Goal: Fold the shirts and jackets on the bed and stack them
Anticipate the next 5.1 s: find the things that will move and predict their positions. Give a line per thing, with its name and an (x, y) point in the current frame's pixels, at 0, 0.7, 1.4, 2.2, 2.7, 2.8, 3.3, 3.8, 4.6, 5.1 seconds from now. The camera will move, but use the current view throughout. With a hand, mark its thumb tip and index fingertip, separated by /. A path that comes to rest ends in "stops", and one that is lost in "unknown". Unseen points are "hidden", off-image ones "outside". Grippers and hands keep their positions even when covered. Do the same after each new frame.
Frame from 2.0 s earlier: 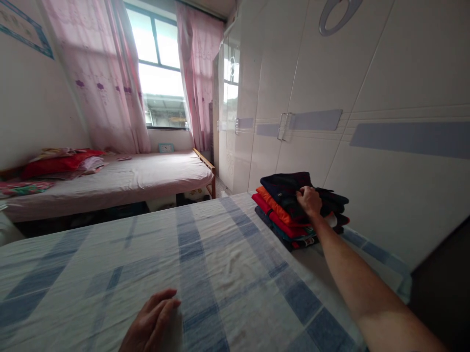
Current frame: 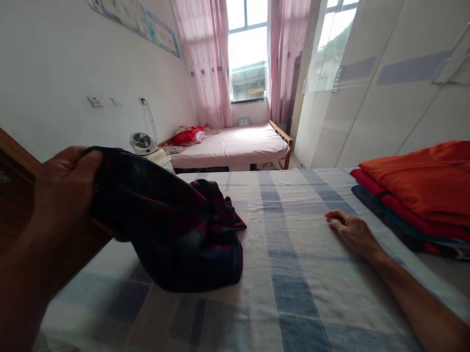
dark navy plaid shirt: (173, 225) (175, 231) (179, 238) stops
orange shirt: (426, 184) (426, 184) (426, 184) (461, 169) (256, 209) (258, 225) (265, 210) (229, 215) (203, 193) (182, 201)
right hand: (331, 222)/(326, 220) (330, 222)/(325, 220) (363, 192)/(354, 186) (372, 170)/(372, 171) (276, 180)/(279, 182) (277, 199)/(279, 201) (317, 214)/(311, 216) (314, 218)/(307, 219) stops

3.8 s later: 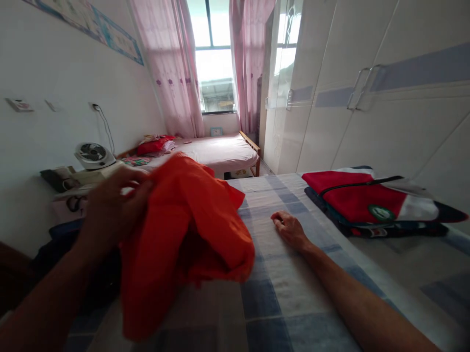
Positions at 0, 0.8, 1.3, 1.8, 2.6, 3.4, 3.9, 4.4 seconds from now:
orange shirt: (187, 230) (161, 209) (135, 221) (96, 240) stops
red and white jacket: (367, 198) (367, 198) (367, 198) (367, 198) (362, 194) (225, 241) (227, 250) (227, 253)
left hand: (143, 183)/(146, 183) (161, 188)/(156, 180) unknown
right hand: (276, 220)/(271, 221) (276, 221)/(271, 222) (276, 222)/(270, 223) (314, 189)/(309, 184) (361, 188)/(367, 186) (236, 203)/(240, 202) (280, 218)/(277, 219) (279, 221)/(275, 222)

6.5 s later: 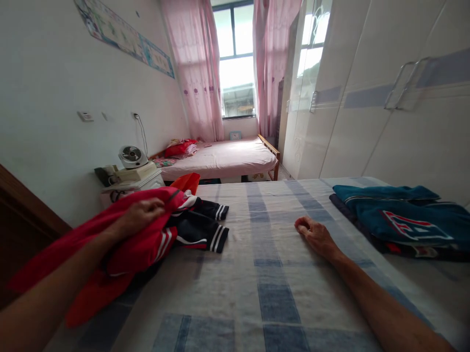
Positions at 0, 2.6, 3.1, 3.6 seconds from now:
red and white jacket: (136, 235) hidden hidden (150, 231)
teal jacket with letter A: (404, 217) (407, 215) (407, 213) (334, 199)
right hand: (299, 227)/(296, 227) (386, 203)/(403, 207) (391, 205)/(401, 206) (317, 162)/(322, 168)

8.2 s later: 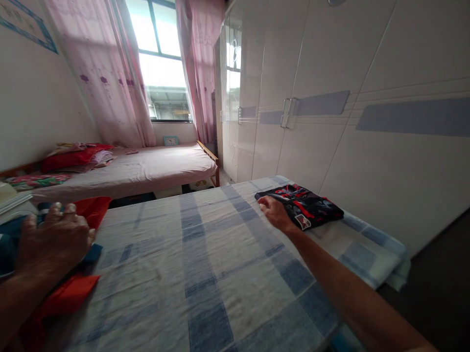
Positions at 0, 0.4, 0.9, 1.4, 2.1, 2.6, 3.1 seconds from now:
teal jacket with letter A: (22, 240) (30, 247) stops
black jacket with red print: (301, 205) (297, 206) (276, 197) (150, 223) (161, 216) hidden hidden
left hand: (104, 233)/(103, 226) (165, 277)/(169, 263) (164, 274)/(168, 261) (140, 270)/(129, 245) (97, 177)/(98, 179) unknown
right hand: (263, 206)/(259, 204) (297, 199)/(303, 201) (261, 179)/(260, 178) (210, 169)/(209, 169) (249, 220)/(247, 219) (249, 224)/(245, 223) (231, 231)/(229, 231)

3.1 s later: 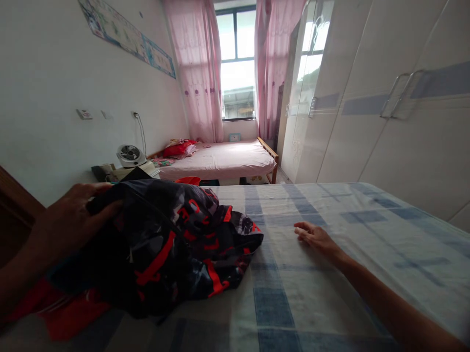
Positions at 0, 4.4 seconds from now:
right hand: (295, 229)/(292, 228) (347, 215)/(346, 222)

